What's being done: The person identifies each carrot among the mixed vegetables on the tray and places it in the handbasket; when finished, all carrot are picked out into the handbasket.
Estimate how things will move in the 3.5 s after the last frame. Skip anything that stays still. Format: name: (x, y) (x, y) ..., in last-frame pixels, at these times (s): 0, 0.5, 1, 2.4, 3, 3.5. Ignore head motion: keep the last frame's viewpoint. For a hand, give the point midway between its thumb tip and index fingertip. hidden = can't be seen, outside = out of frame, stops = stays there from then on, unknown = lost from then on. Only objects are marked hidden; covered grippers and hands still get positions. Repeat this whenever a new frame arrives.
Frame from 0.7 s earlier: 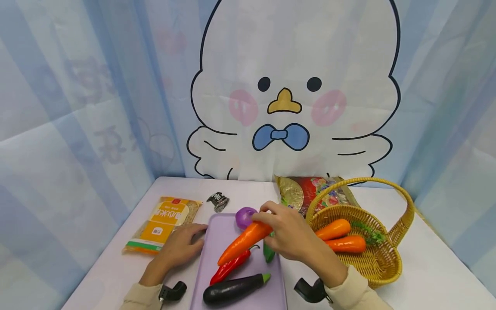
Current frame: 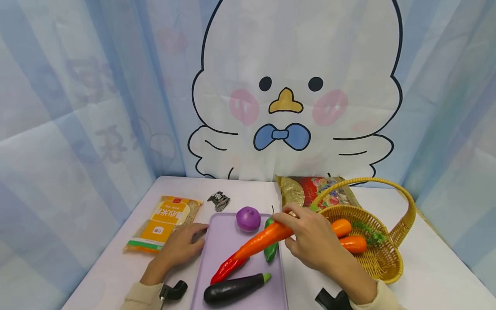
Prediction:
orange carrot: (267, 238) (292, 231) (313, 236) (351, 253) (349, 255) hidden
right hand: (280, 227) (303, 226) (324, 232) (364, 251) (359, 256) unknown

